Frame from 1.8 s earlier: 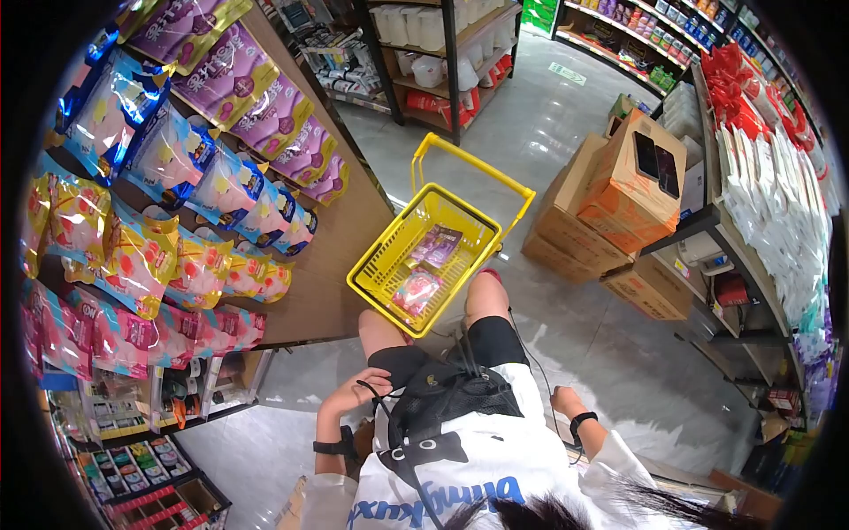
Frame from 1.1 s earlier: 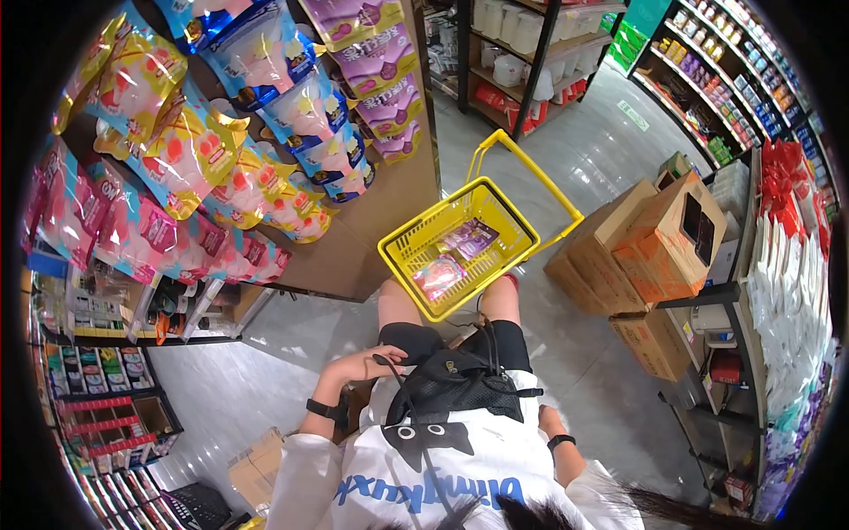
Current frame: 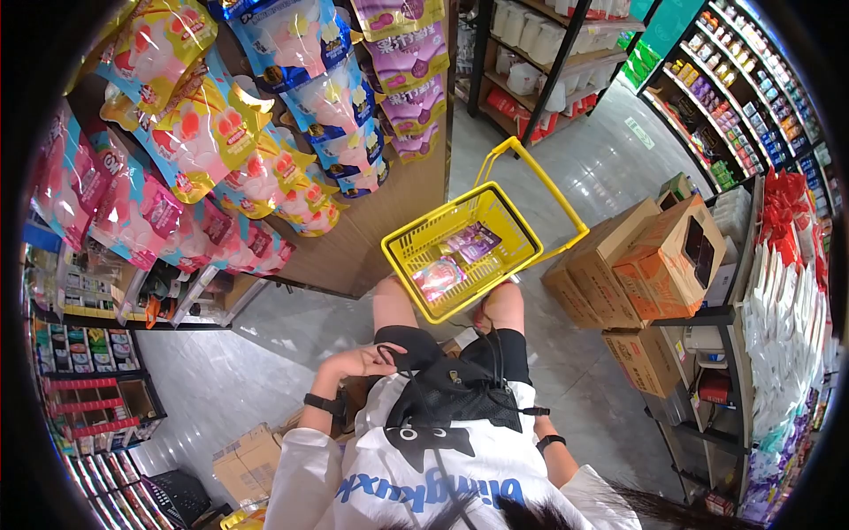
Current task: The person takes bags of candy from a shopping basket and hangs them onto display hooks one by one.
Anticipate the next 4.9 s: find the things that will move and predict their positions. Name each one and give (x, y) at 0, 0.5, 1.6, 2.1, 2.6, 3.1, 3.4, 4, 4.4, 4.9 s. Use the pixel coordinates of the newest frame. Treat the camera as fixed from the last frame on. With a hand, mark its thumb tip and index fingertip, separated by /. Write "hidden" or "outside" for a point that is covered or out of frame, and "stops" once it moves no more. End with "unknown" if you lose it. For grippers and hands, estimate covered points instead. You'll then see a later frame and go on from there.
pink and blue candy bag: (438, 278) (438, 278) (438, 278) (443, 279) (439, 289) (462, 246) (430, 222) hidden hidden hidden
left hand: (395, 370)/(404, 359) (360, 347)/(367, 354) (439, 247)/(436, 249) (430, 279)/(427, 268) (439, 277)/(437, 278) (454, 247)/(448, 246) (408, 234)/(394, 235) unknown
right hand: (527, 415)/(527, 413) (528, 408)/(529, 407) (503, 237)/(500, 247) (456, 252)/(459, 264) (450, 273)/(449, 282) (489, 239)/(486, 248) (482, 230)/(477, 224) (183, 439)/(87, 457) unknown

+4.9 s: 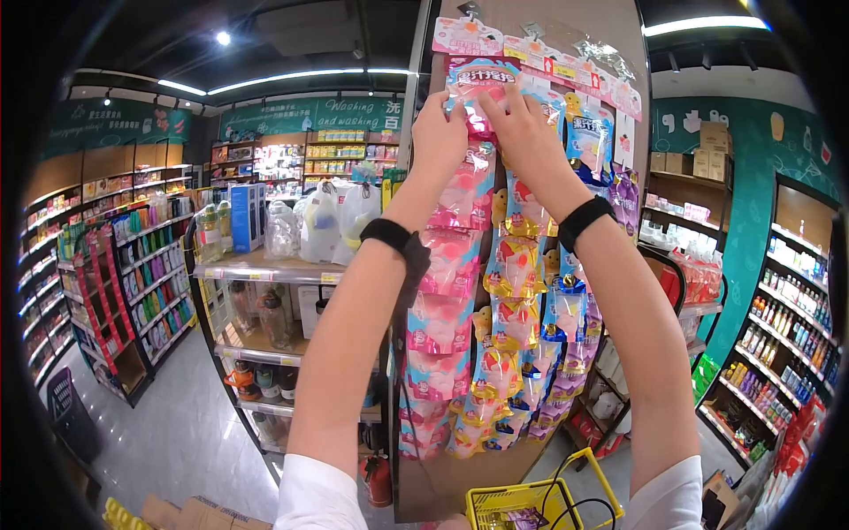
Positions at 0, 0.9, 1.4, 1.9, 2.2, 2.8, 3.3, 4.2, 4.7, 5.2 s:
pink and blue candy bag: (480, 93) (474, 92) (477, 93) (460, 113) stops
left hand: (459, 105)/(448, 99) (462, 86)/(456, 81) (471, 83)/(462, 83) (449, 296)/(446, 273) (458, 499)/(470, 492) outside outside (511, 522)/(510, 519) (512, 510)/(509, 514) (528, 508)/(528, 510)
right hand: (514, 129)/(486, 93) (511, 109)/(485, 75) (516, 106)/(491, 75) (524, 346)/(506, 319) (621, 491)/(620, 479) outside outside (568, 503)/(564, 507) (551, 497)/(547, 499) (549, 493)/(542, 499)

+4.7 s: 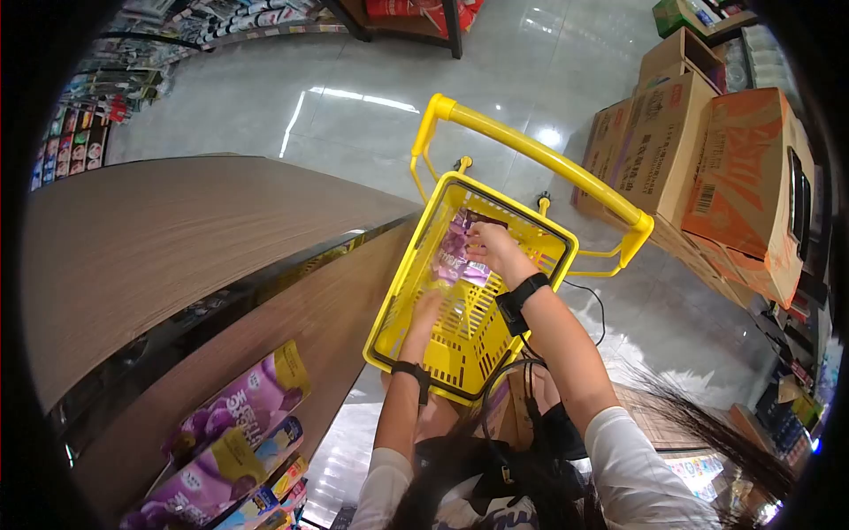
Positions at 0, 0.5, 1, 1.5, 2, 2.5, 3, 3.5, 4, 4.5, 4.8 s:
purple grape candy bag: (454, 252) (453, 266) (454, 377) outside hidden hidden hidden hidden hidden hidden hidden
left hand: (440, 295)/(443, 293) (455, 303)/(459, 290) outside outside unknown
right hand: (470, 226)/(467, 232) (459, 257)/(458, 259) (494, 487)/(479, 470) outside unknown

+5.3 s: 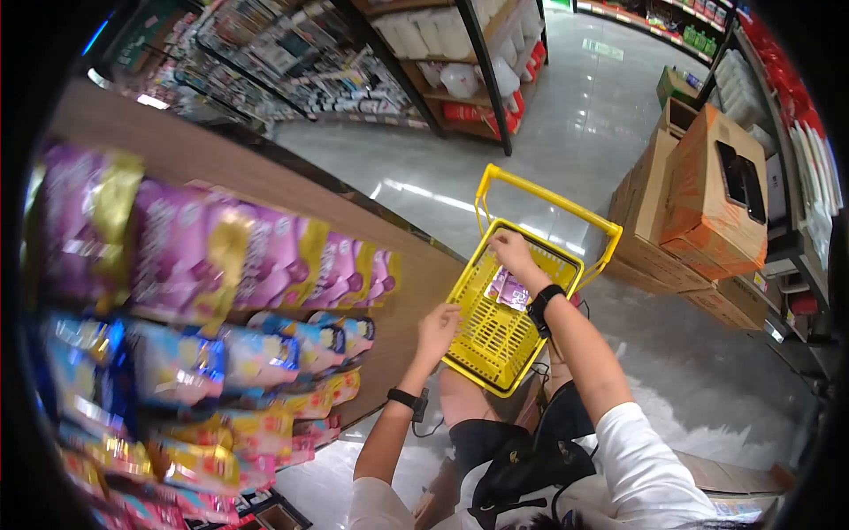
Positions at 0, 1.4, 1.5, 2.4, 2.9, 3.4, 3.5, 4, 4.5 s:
purple grape candy bag: (509, 288) (480, 226) (469, 220) (197, 483) hidden hidden hidden hidden hidden
left hand: (455, 313)/(459, 309) (481, 288)/(465, 262) (471, 290)/(462, 269) outside/(281, 523) unknown
right hand: (490, 241)/(489, 244) (460, 259)/(466, 256) (451, 271)/(456, 264) outside unknown

